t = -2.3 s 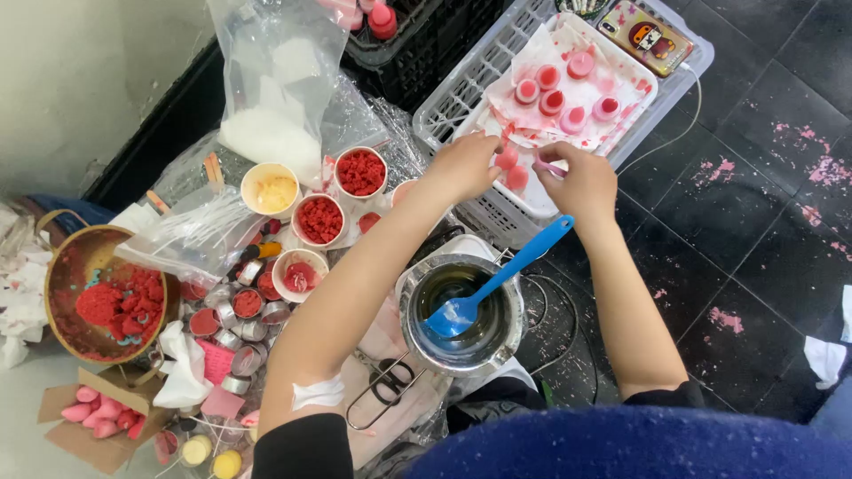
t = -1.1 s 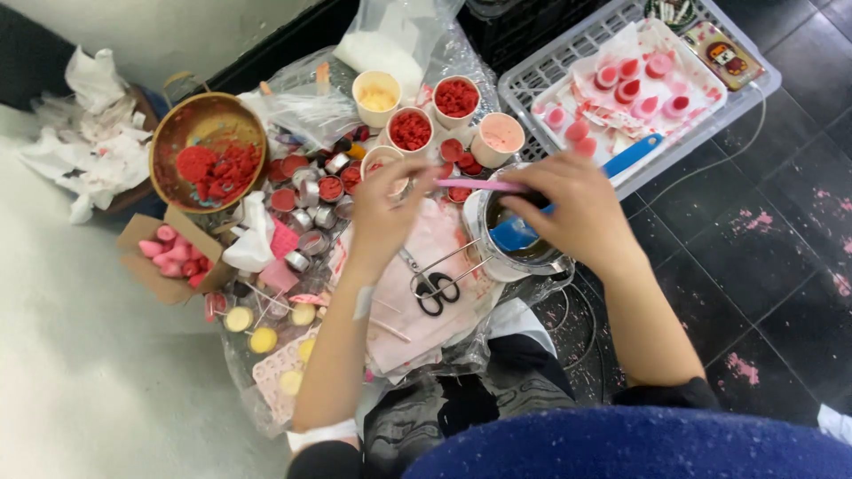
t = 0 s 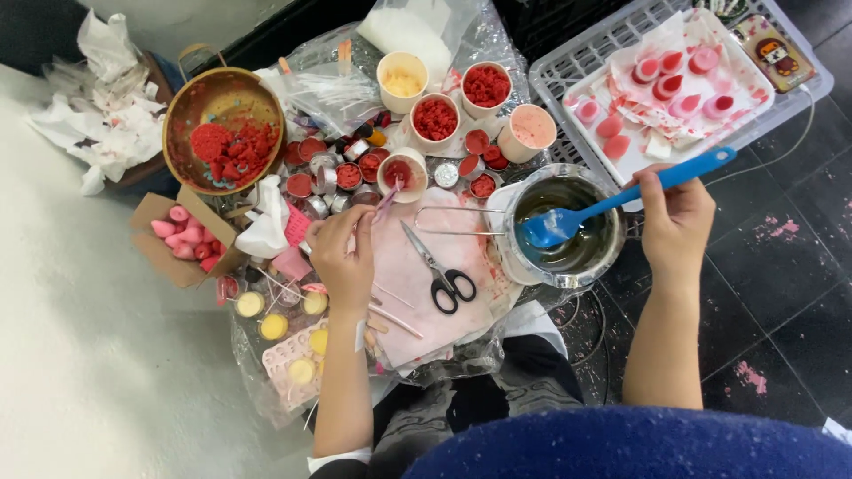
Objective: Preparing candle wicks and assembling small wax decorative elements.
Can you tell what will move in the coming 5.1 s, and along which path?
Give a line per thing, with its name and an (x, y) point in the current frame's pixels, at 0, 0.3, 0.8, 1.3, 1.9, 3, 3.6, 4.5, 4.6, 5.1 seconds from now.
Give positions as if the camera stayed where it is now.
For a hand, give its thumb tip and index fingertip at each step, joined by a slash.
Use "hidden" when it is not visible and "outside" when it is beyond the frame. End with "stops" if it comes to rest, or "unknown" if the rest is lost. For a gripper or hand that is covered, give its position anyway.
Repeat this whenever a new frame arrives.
blue silicone spatula: (626, 197) (626, 201) (626, 198) (623, 205) (612, 204) (654, 206) (658, 212) (650, 213) stops
slim pink tool: (383, 205) (377, 231) (350, 255) (367, 262) stops
left hand: (370, 214)/(367, 210) (358, 238)/(355, 234) (349, 287)/(348, 273) (358, 293)/(358, 281) (372, 291)/(364, 292) (547, 228)/(544, 213) (556, 223)/(548, 209) (551, 220)/(546, 205) (554, 220)/(550, 212) (545, 223)/(541, 220)
right hand: (645, 176)/(642, 174) (648, 175)/(649, 163) (650, 180)/(653, 168) (654, 184)/(657, 183) (655, 185)/(655, 179) (685, 187)/(683, 190) (682, 196)/(678, 200) (682, 195)/(680, 199) (674, 199)/(673, 200) (678, 193)/(676, 197)

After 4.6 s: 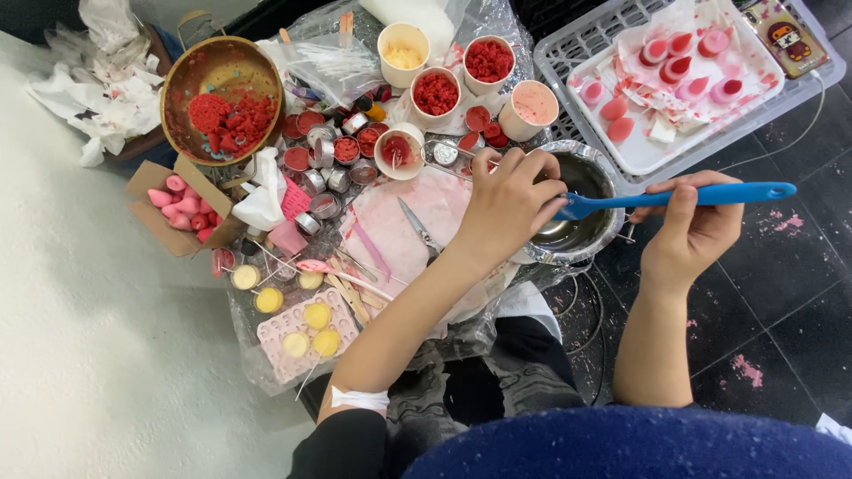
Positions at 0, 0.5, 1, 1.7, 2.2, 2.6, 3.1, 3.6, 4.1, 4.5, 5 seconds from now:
blue silicone spatula: (663, 198) (666, 196) (666, 197) (664, 197) (674, 197) (663, 195) (639, 204) (624, 213) (635, 214) stops
black-handled scissors: (429, 241) (429, 241) (429, 241) (429, 241) (429, 241) (429, 241) (429, 241) (429, 241) (429, 241) (431, 243) (370, 256)
left hand: (564, 205)/(560, 197) (554, 208)/(551, 205) (570, 197)/(567, 187) (554, 203)/(554, 199) (577, 195)/(577, 186) (541, 205)/(549, 196) (485, 206)/(491, 192) (522, 212)/(525, 202) (433, 228)/(438, 213) (455, 267)/(415, 223) (386, 274)/(358, 249)
right hand: (690, 184)/(688, 186) (694, 179)/(691, 183) (693, 183)/(689, 187) (696, 182)/(690, 185) (712, 184)/(703, 186) (694, 182)/(695, 184) (684, 198)/(670, 198) (667, 196)/(647, 214) (686, 201)/(663, 218) stops

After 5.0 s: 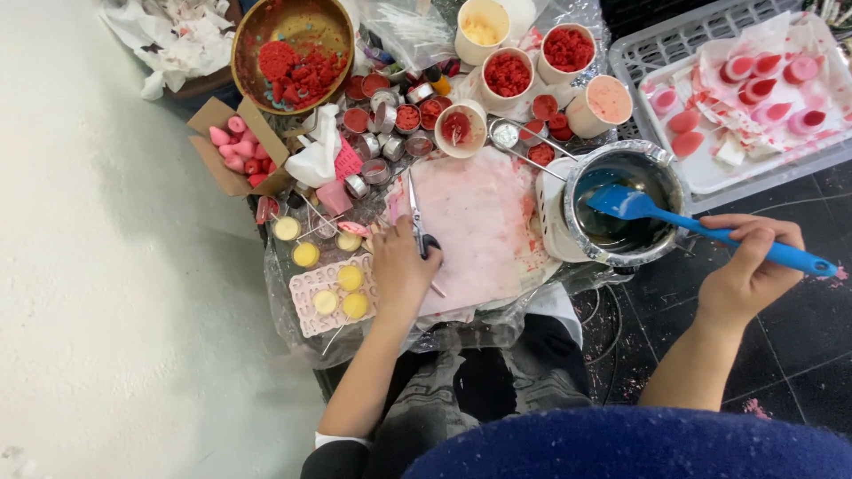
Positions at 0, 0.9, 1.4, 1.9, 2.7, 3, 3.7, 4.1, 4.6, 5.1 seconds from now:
blue silicone spatula: (703, 230) (709, 233) (706, 237) (544, 235) (518, 215) (520, 219) (543, 221) (499, 198) stops
steel melting pot with wire handle: (626, 204) (626, 204) (615, 209) (497, 239) (481, 234) stops
black-handled scissors: (418, 229) (391, 237) stops
left hand: (430, 250)/(406, 219) (516, 206)/(527, 163) (536, 211)/(532, 183) (448, 282)/(427, 270) (420, 296)/(405, 296) (413, 237)/(406, 225) (403, 184)/(407, 188) (421, 182)/(410, 183) (403, 186)/(400, 181) (477, 223)/(468, 215)
right hand: (764, 228)/(735, 245) (771, 228)/(745, 243) (764, 227)/(738, 243) (560, 228)/(565, 216) (530, 203)/(531, 181) (532, 209)/(534, 191) (562, 215)/(569, 199) (508, 188)/(538, 139) (499, 207)/(556, 147) (520, 215)/(533, 190)

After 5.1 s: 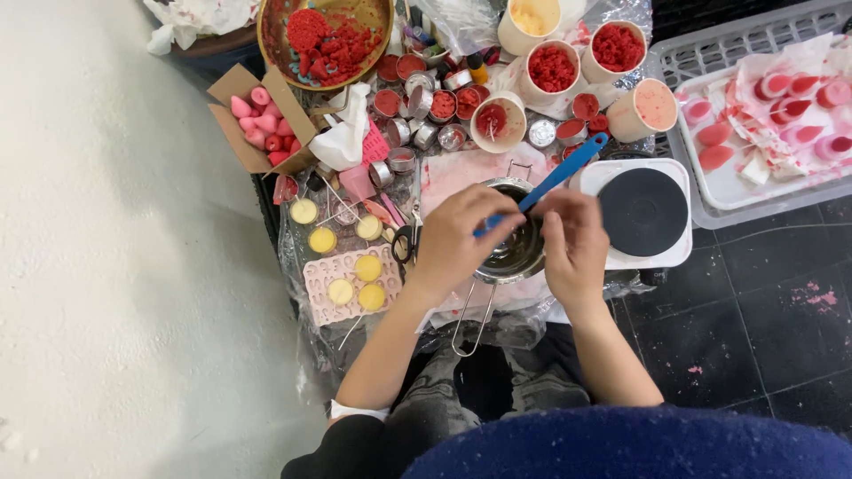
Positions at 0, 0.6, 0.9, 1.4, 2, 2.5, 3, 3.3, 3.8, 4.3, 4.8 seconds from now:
blue silicone spatula: (539, 190) (551, 189) (551, 181) (457, 213) (453, 241) (446, 245) (447, 254) (451, 261) (446, 252) (453, 255) (458, 249)
thin metal scraper: hidden (620, 238) (599, 240) (540, 235) (518, 238) (514, 227) (515, 237) (511, 222) (507, 233) (530, 225) (529, 229)
left hand: (517, 215)/(507, 205) (564, 198)/(554, 171) (570, 185)/(556, 166) (440, 198)/(449, 202) (430, 235)/(448, 258) (413, 240)/(424, 266) (421, 250)/(432, 279) (423, 258)/(434, 285) (417, 251)/(428, 276) (445, 257)/(452, 270) (458, 266)/(456, 256)
right hand: (554, 212)/(572, 187) (617, 234)/(602, 225) (609, 271)/(595, 224) (550, 255)/(539, 240) (523, 251)/(524, 245) (524, 240)/(528, 246) (514, 244)/(518, 248) (521, 234)/(525, 240) (518, 243)/(520, 248) (538, 232)/(540, 229) (533, 237)/(537, 229)

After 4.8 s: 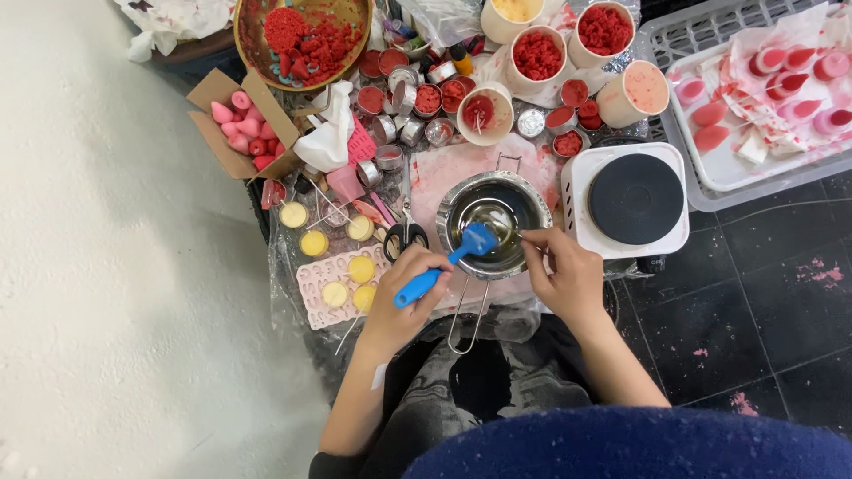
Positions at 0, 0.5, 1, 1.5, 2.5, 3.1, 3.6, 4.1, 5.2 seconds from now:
blue silicone spatula: (449, 261) (442, 261) (440, 264) (439, 258) (441, 261) (446, 268) (439, 264) (414, 268) (434, 284)
thin metal scraper: (520, 236) (499, 243) (504, 234) (500, 242) (512, 241) (505, 248) (502, 244) (511, 237) (517, 234)
left hand: (449, 279)/(446, 269) (434, 273)/(437, 272) (418, 273)/(432, 277) (412, 269)/(426, 277) (415, 273)/(426, 283) (428, 283)/(437, 294) (410, 275)/(425, 285) (397, 283)/(405, 293) (418, 302)/(432, 298)
right hand: (526, 243)/(528, 235) (509, 256)/(506, 249) (516, 249)/(514, 246) (510, 253)/(513, 253) (516, 248)/(520, 247) (513, 254)/(515, 255) (507, 250)/(512, 251) (519, 248)/(521, 241) (526, 243)/(527, 234)

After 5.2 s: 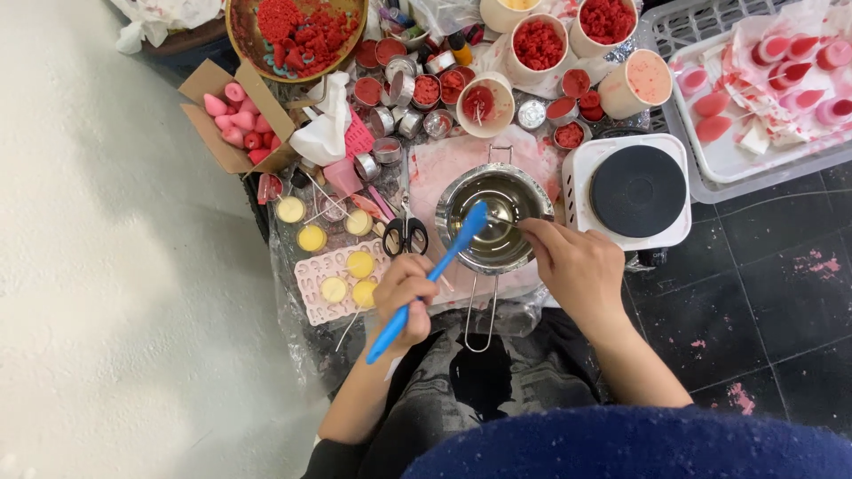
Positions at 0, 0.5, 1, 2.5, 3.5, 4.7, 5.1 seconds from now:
blue silicone spatula: (433, 277) (448, 269) (454, 282) (469, 285) (473, 294) (467, 287) (464, 278)
left hand: (417, 296)/(431, 292) (448, 282)/(452, 283) (446, 301)/(452, 300) (477, 301)/(471, 303) (479, 319)/(474, 315) (472, 304)/(469, 304) (471, 292)/(469, 292)
right hand: (526, 234)/(526, 225) (543, 236)/(530, 228) (537, 238)/(524, 231) (529, 235)/(525, 227) (525, 230)/(525, 221) (536, 233)/(535, 226) (539, 235)/(550, 248)

